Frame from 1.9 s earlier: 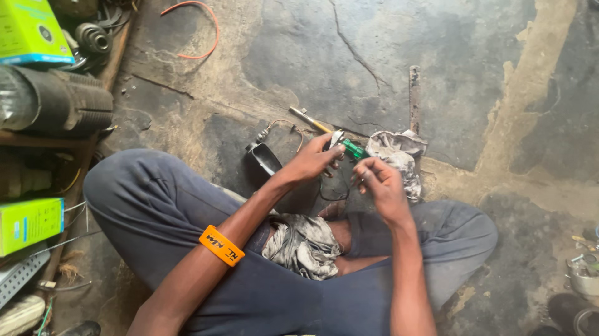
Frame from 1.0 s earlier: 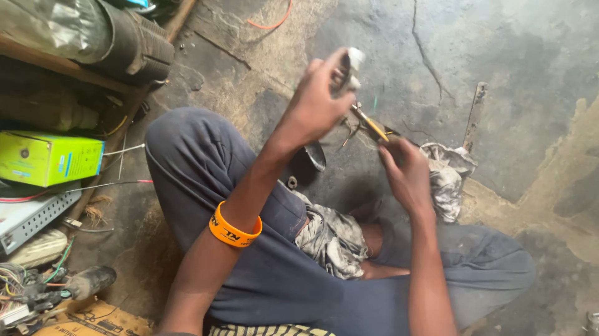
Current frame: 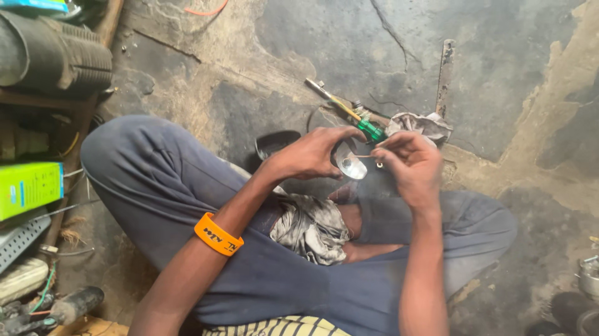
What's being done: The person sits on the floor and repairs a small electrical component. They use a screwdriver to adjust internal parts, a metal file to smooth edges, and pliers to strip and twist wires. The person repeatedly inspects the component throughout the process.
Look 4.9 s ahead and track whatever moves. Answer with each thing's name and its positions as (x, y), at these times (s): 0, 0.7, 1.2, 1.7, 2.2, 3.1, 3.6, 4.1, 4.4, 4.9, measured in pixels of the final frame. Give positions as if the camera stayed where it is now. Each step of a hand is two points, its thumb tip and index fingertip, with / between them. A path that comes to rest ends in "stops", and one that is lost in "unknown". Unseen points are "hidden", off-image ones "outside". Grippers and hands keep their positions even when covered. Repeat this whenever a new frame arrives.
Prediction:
small chrome lamp reflector with wire: (350, 161) (346, 155) (345, 157) (351, 155) (356, 146) (363, 146) stops
short thin brown wire: (365, 156) (356, 153) (356, 146) (363, 144) (373, 133) (373, 134) (373, 132) hidden hidden hidden
left hand: (344, 176)/(365, 136) (340, 167)/(355, 137) (338, 170)/(347, 142) (342, 168)/(349, 147) (347, 152)/(356, 137) (350, 152)/(363, 126) (353, 152)/(369, 117) (357, 155)/(365, 141) (356, 152)/(361, 132) (360, 154)/(365, 143)
right hand: (381, 151)/(387, 141) (359, 153)/(364, 144) (357, 143)/(361, 136) (368, 141)/(368, 136) (372, 136)/(381, 128) (379, 128)/(388, 125) (377, 130)/(383, 125) (379, 135)/(374, 132) (372, 145)/(369, 135) (374, 144)/(369, 139)

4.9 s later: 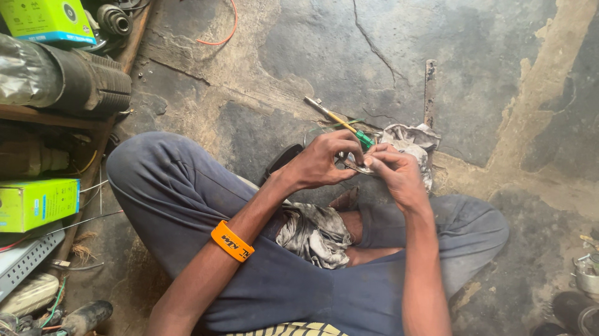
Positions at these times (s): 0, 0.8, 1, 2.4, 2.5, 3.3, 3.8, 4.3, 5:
small chrome lamp reflector with wire: (357, 163) (360, 141) (358, 135) (343, 113) (343, 112) (376, 161) stops
left hand: (356, 172)/(359, 161) (353, 149)/(354, 139) (354, 144)/(356, 131) (333, 117)/(331, 118) (333, 117)/(329, 116) (368, 178)/(369, 165) (365, 180)/(378, 146) (359, 180)/(376, 155) (353, 182)/(365, 154)
right hand: (368, 163)/(364, 158) (378, 156)/(368, 140) (361, 164)/(358, 160) (359, 186)/(353, 184) (357, 188)/(352, 185) (372, 184)/(367, 183) (374, 183)/(371, 174) (374, 183)/(369, 177) (374, 192)/(371, 187)

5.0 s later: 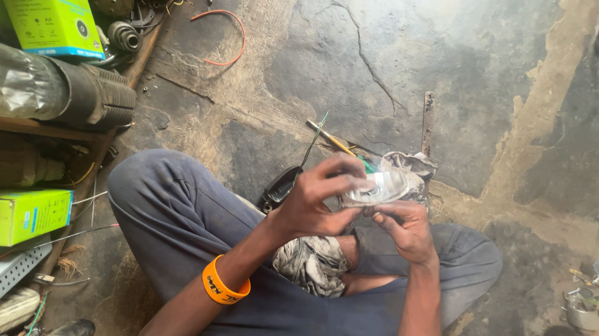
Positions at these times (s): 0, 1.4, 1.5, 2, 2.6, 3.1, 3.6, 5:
small chrome lamp reflector with wire: (376, 189) (358, 183) (355, 181) (345, 165) (346, 156) (353, 163) (359, 176) (348, 166)
long flat metal saw blade with yellow end: (427, 131) (427, 131) (427, 131) (427, 131) (430, 134) (439, 121) (445, 125) (355, 170)
left hand: (357, 209)/(372, 183) (355, 185)/(368, 163) (351, 187)/(366, 171) (343, 170)/(351, 158) (352, 174)/(355, 153) (351, 178)/(362, 163) (357, 198)/(368, 174) (344, 150)/(337, 167)
right hand: (375, 217)/(371, 211) (369, 195)/(363, 188) (366, 195)/(360, 189) (423, 171)/(430, 161) (425, 179)/(440, 165) (441, 170)/(443, 157) (415, 172)/(412, 157) (362, 189)/(368, 162)

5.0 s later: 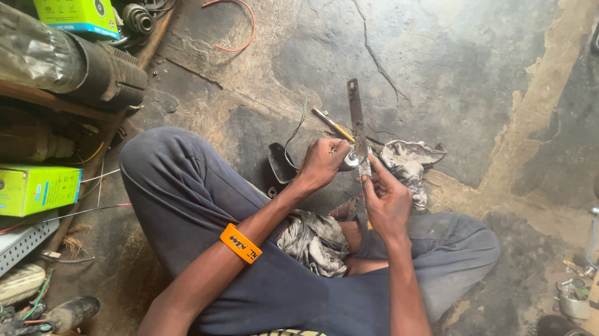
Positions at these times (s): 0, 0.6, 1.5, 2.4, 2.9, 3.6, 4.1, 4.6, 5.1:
small chrome lamp reflector with wire: (351, 157) (354, 161) (354, 163) (353, 159) (351, 159) (344, 142) (357, 160) (352, 166) (349, 166)
long flat metal saw blade with yellow end: (361, 152) (360, 152) (363, 151) (368, 152) (361, 152) (371, 160) (416, 171) (365, 164) (359, 165)
left hand: (348, 141)/(340, 157) (352, 147)/(349, 160) (352, 150)/(349, 162) (354, 161)/(357, 156) (356, 160)/(357, 155) (342, 141)/(343, 141) (354, 160)/(359, 153) (355, 165)/(358, 158) (356, 164)/(356, 160)
right hand: (364, 178)/(371, 152) (364, 177)/(370, 153) (366, 176)/(373, 151) (366, 176)/(377, 149) (363, 172)/(371, 150) (374, 178)/(376, 160) (400, 177)/(397, 160) (368, 180)/(373, 163) (362, 178)/(366, 157)

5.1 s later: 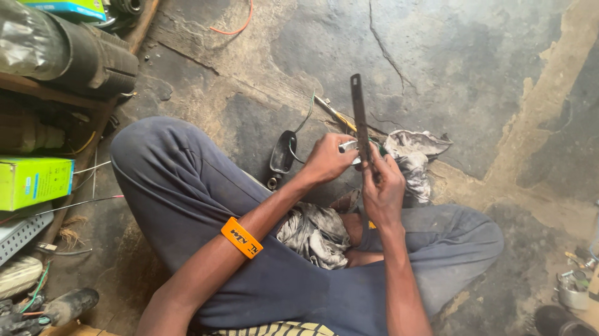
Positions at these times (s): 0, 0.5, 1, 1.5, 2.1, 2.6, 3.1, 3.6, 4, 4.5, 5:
small chrome lamp reflector with wire: (352, 151) (365, 151) (354, 142) (358, 145) (350, 149) (356, 153) (353, 152) (354, 154) (358, 151) (359, 151) (352, 151)
long flat metal saw blade with yellow end: (363, 149) (438, 172) (443, 170) (388, 118) stops
small grey abrasive strip: hidden hidden hidden (348, 201) (360, 158) (366, 160) (366, 158) (367, 159) (366, 154) (363, 173) (364, 157)
left hand: (359, 149)/(359, 144) (360, 153)/(364, 146) (353, 139)/(353, 133) (354, 143)/(357, 139) (353, 143)/(354, 146) (355, 146)/(352, 145) (356, 146)/(354, 149) (356, 150)/(355, 150) (355, 145)/(355, 145) stops
right hand: (365, 163)/(370, 141) (452, 163)/(460, 138) (400, 156)/(390, 167) (347, 208)/(348, 190) (357, 163)/(364, 145) (367, 167)/(367, 156) (362, 159)/(363, 159) (364, 159)/(364, 159) (362, 162)/(365, 163) (366, 163)/(367, 166) (363, 157)/(364, 162)

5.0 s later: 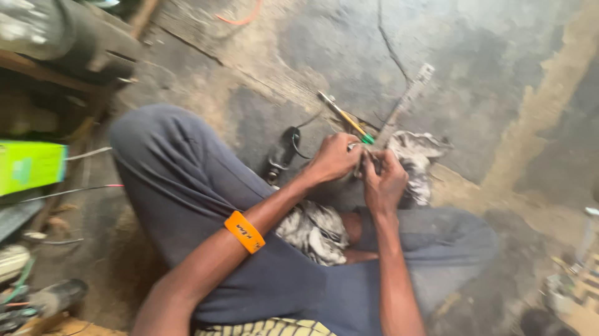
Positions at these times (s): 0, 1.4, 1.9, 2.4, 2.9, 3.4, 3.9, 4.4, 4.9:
small grey abrasive strip: (368, 155) (373, 160) (372, 159) (374, 162) (370, 163) (370, 179) (367, 163) (369, 160) (359, 179)
left hand: (362, 144)/(358, 138) (363, 152)/(362, 151) (362, 151)/(363, 151) (364, 151)/(362, 153) (360, 152)/(358, 158) (357, 140)/(356, 147) (359, 160)/(353, 154) (358, 152)/(353, 156) (356, 135)/(353, 150)
right hand: (367, 155)/(368, 160) (369, 157)/(369, 161) (370, 156)/(372, 163) (369, 157)/(369, 162) (365, 161)/(364, 163) (375, 167)/(373, 170) (365, 163)/(366, 158) (366, 160)/(368, 160) (356, 184)/(355, 181)

